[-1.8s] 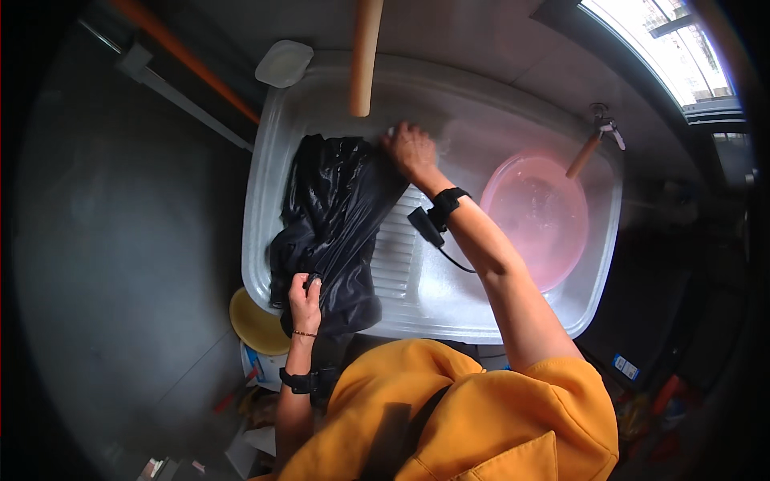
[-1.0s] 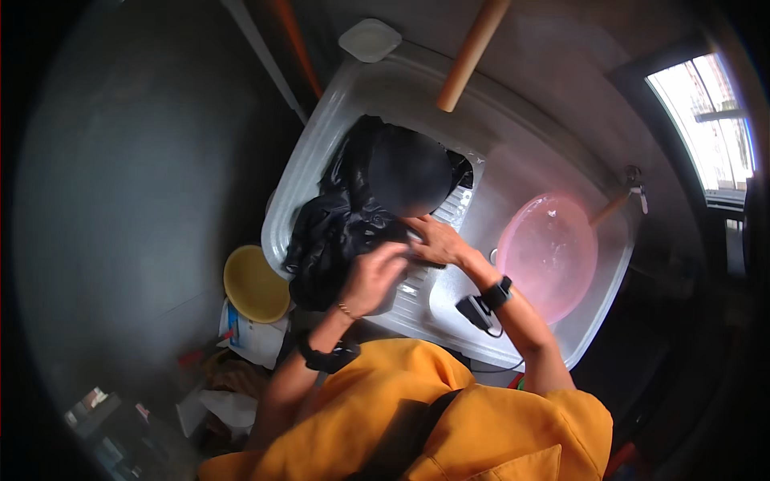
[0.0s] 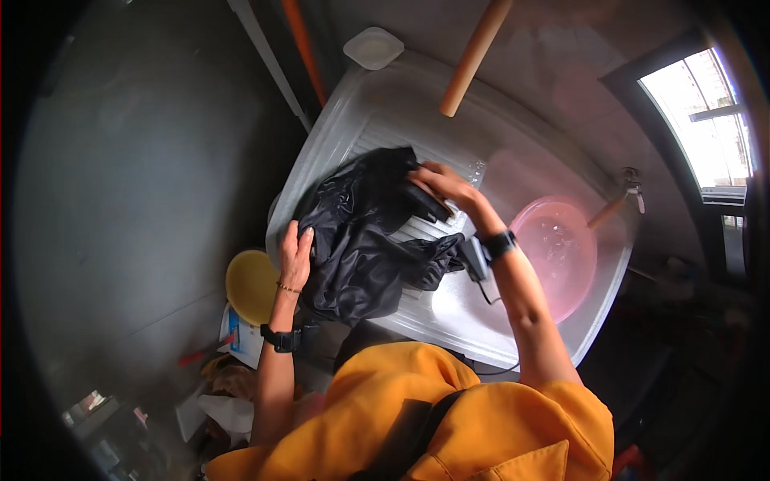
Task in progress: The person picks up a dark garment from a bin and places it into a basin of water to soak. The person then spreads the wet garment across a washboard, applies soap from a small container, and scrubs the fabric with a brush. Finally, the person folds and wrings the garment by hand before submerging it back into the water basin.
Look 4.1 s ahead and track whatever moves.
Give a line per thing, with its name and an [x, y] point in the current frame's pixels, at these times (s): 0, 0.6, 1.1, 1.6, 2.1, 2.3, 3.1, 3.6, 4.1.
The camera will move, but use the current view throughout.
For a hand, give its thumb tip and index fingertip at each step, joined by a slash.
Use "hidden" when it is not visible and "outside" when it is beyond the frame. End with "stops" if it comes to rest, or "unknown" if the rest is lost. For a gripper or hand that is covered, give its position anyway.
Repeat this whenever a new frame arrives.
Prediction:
black garment: [365, 228] [394, 202] [394, 202] [394, 202] [394, 202] [394, 202] [392, 197] [389, 196] [388, 216]
scrub brush: [431, 198] [478, 181] [441, 275] [440, 274] [439, 275] [441, 273] [384, 243] [376, 241] [371, 195]
left hand: [310, 228]/[304, 225] [324, 225]/[306, 202] [334, 103]/[330, 90] [373, 58]/[375, 52] [385, 101]/[396, 97] [397, 149]/[409, 135] [389, 277]/[389, 262] [390, 272]/[394, 261] [399, 277]/[404, 267]
right hand: [416, 172]/[418, 174] [472, 161]/[482, 140] [429, 271]/[424, 260] [427, 266]/[423, 251] [423, 269]/[420, 252] [426, 265]/[422, 252] [381, 227]/[375, 202] [376, 221]/[368, 200] [366, 186]/[359, 173]

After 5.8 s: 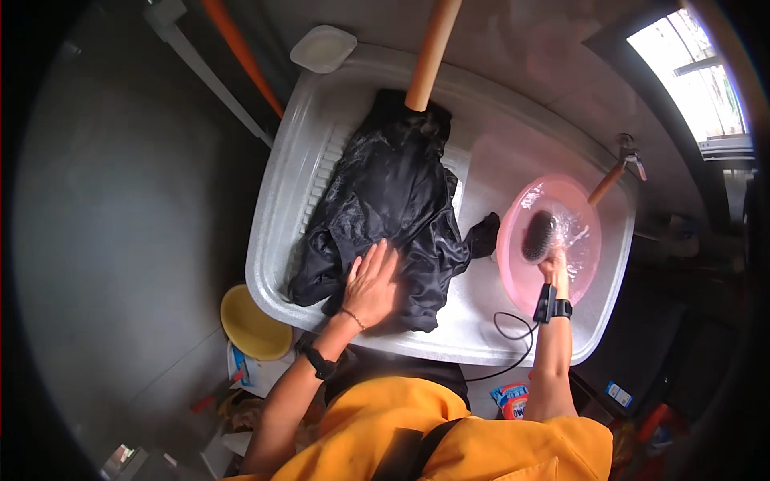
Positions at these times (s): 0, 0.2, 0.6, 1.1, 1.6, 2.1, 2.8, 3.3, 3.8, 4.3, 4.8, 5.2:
black garment: [385, 216] [376, 206] [379, 227] [384, 221] [361, 246] [372, 232] [370, 249] [374, 223] [381, 216] [383, 234] [390, 232] [393, 228]
scrub brush: [538, 237] [413, 252] [427, 200] [420, 210] [446, 309] [435, 214] [499, 167] [378, 264] [384, 254] [395, 177] [445, 150] [552, 244]
left hand: [391, 283]/[393, 252] [383, 257]/[376, 229] [350, 239]/[316, 207] [351, 184]/[340, 183] [267, 272]/[268, 262] [390, 250]/[384, 235] [351, 289]/[360, 275] [396, 304]/[402, 296] [400, 306]/[407, 298] [405, 308]/[412, 299] [404, 306]/[412, 298] [397, 304]/[405, 295]
right hand: [553, 223]/[539, 220] [414, 233]/[402, 221] [422, 176]/[439, 160] [415, 187]/[439, 180] [431, 291]/[415, 266] [425, 194]/[438, 174] [503, 141]/[521, 125] [368, 249]/[372, 234] [382, 209]/[388, 199] [383, 178]/[387, 164] [430, 151]/[443, 142] [570, 229]/[559, 225]

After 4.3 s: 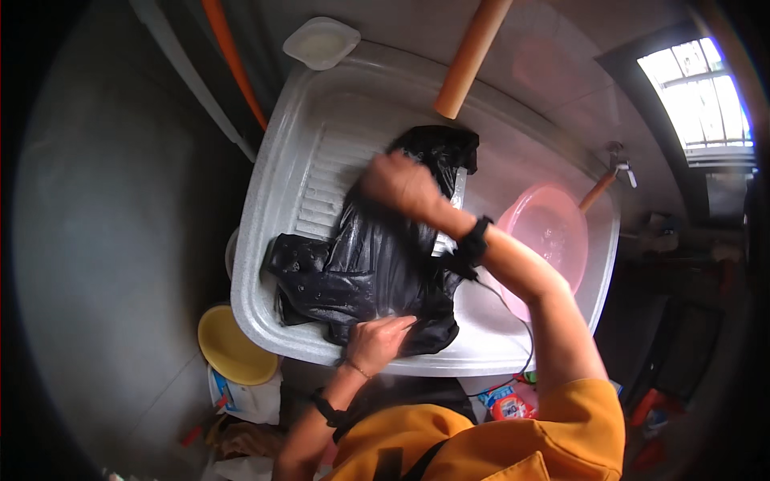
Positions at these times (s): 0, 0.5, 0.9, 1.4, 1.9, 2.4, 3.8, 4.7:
black garment: [379, 253] [385, 251] [387, 246] [376, 265] [364, 278] [359, 270] [384, 261] [377, 262]
scrub brush: [385, 190] [435, 160] [537, 249] [389, 267] [351, 248] [464, 174] [445, 151] [417, 174]
left hand: [406, 328]/[412, 318] [404, 326]/[412, 317] [397, 324]/[404, 315] [322, 257]/[326, 250] [301, 298]/[302, 287] [221, 307]/[212, 286] [369, 313]/[365, 320] [369, 311]/[359, 322]
right hand: [372, 192]/[376, 176] [420, 161]/[432, 152] [555, 233]/[543, 230] [391, 266]/[388, 239] [349, 248]/[356, 227] [465, 148]/[468, 145] [422, 151]/[434, 144] [400, 182]/[413, 170]

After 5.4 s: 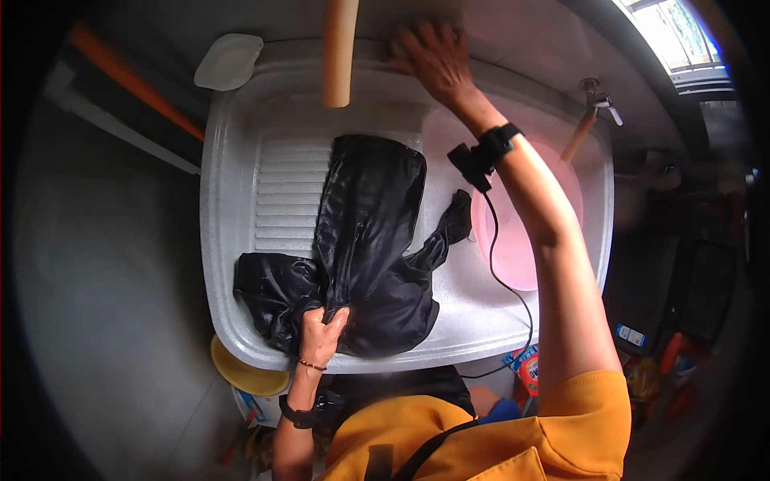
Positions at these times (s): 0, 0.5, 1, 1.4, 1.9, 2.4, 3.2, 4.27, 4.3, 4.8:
black garment: [359, 253] [356, 252] [356, 257] [353, 270] [323, 294] [322, 293] [332, 296] [322, 280] [322, 282] [354, 235]
left hand: [346, 310]/[342, 322] [343, 309]/[341, 319] [342, 301]/[340, 306] [361, 285]/[308, 250] [386, 275]/[353, 242] [375, 263]/[355, 236] [383, 292]/[371, 252] [354, 236]/[352, 244] [353, 233]/[350, 237] [341, 243]/[294, 208]
right hand: [393, 64]/[405, 33] [430, 185]/[438, 169] [441, 242]/[433, 232] [382, 195]/[389, 170] [371, 307]/[387, 294] [343, 239]/[364, 250] [385, 313]/[384, 284] [360, 232]/[371, 244] [357, 229]/[368, 241] [508, 174]/[495, 174]

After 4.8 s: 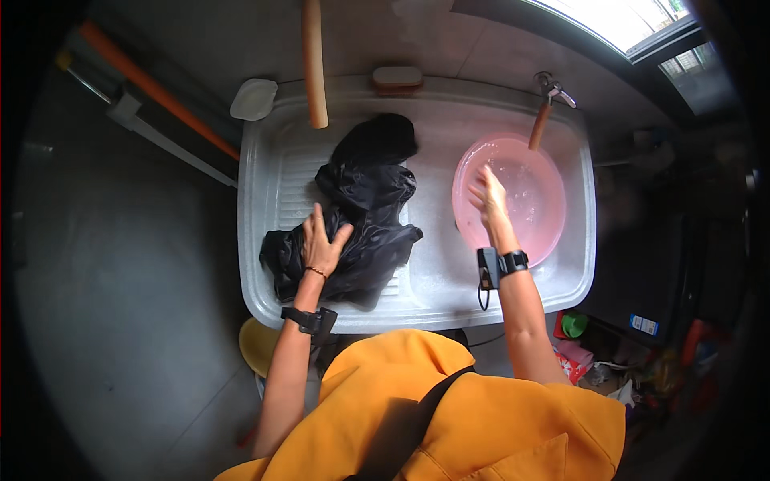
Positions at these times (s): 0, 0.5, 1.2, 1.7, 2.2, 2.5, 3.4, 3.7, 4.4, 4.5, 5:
black garment: [359, 222] [366, 217] [357, 214] [349, 220] [363, 218] [350, 244] [344, 234] [337, 227] [338, 230] [335, 235] [338, 241]
left hand: [347, 228]/[313, 202] [370, 216]/[338, 181] [407, 244]/[374, 192] [391, 247]/[374, 201] [359, 229]/[368, 220] [328, 242]/[334, 233] [337, 187]/[328, 170] [362, 254]/[355, 237] [341, 182]/[332, 174] [340, 175]/[326, 150] [362, 266]/[354, 248]
right hand: [487, 168]/[482, 171] [470, 180]/[436, 184] [464, 181]/[430, 185] [528, 214]/[515, 217] [413, 207]/[414, 164] [373, 231]/[356, 199] [345, 189]/[342, 186] [354, 265]/[356, 249] [342, 185]/[346, 182] [347, 180]/[352, 171] [358, 273]/[363, 257]

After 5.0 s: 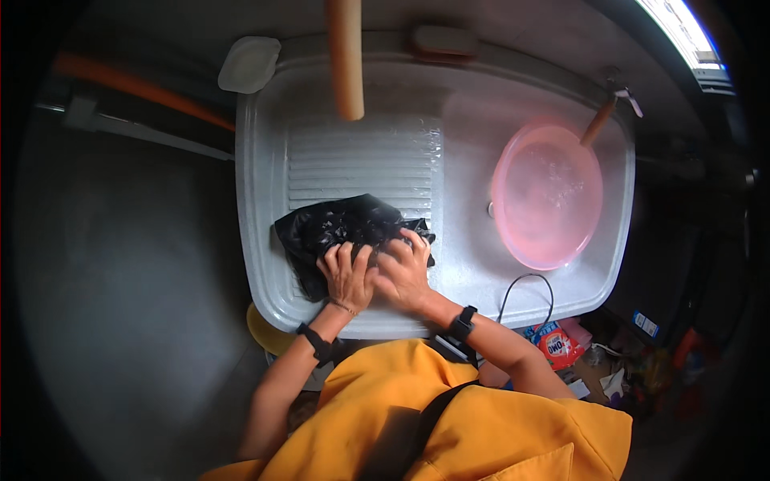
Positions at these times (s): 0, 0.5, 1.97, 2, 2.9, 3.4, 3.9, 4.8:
black garment: [346, 238] [348, 231] [478, 224] [482, 212] [455, 199] [444, 213] [536, 111] [359, 234]
left hand: [375, 268]/[365, 245] [370, 234]/[367, 229] [339, 251]/[313, 229] [342, 251]/[316, 229] [425, 254]/[402, 224] [439, 261]/[420, 228] [393, 227]/[353, 172] [331, 220]/[305, 198]
right hand: [371, 276]/[377, 256] [372, 231]/[377, 233] [619, 241]/[620, 221] [630, 235]/[629, 218] [499, 199]/[501, 168] [559, 198]/[561, 179] unknown

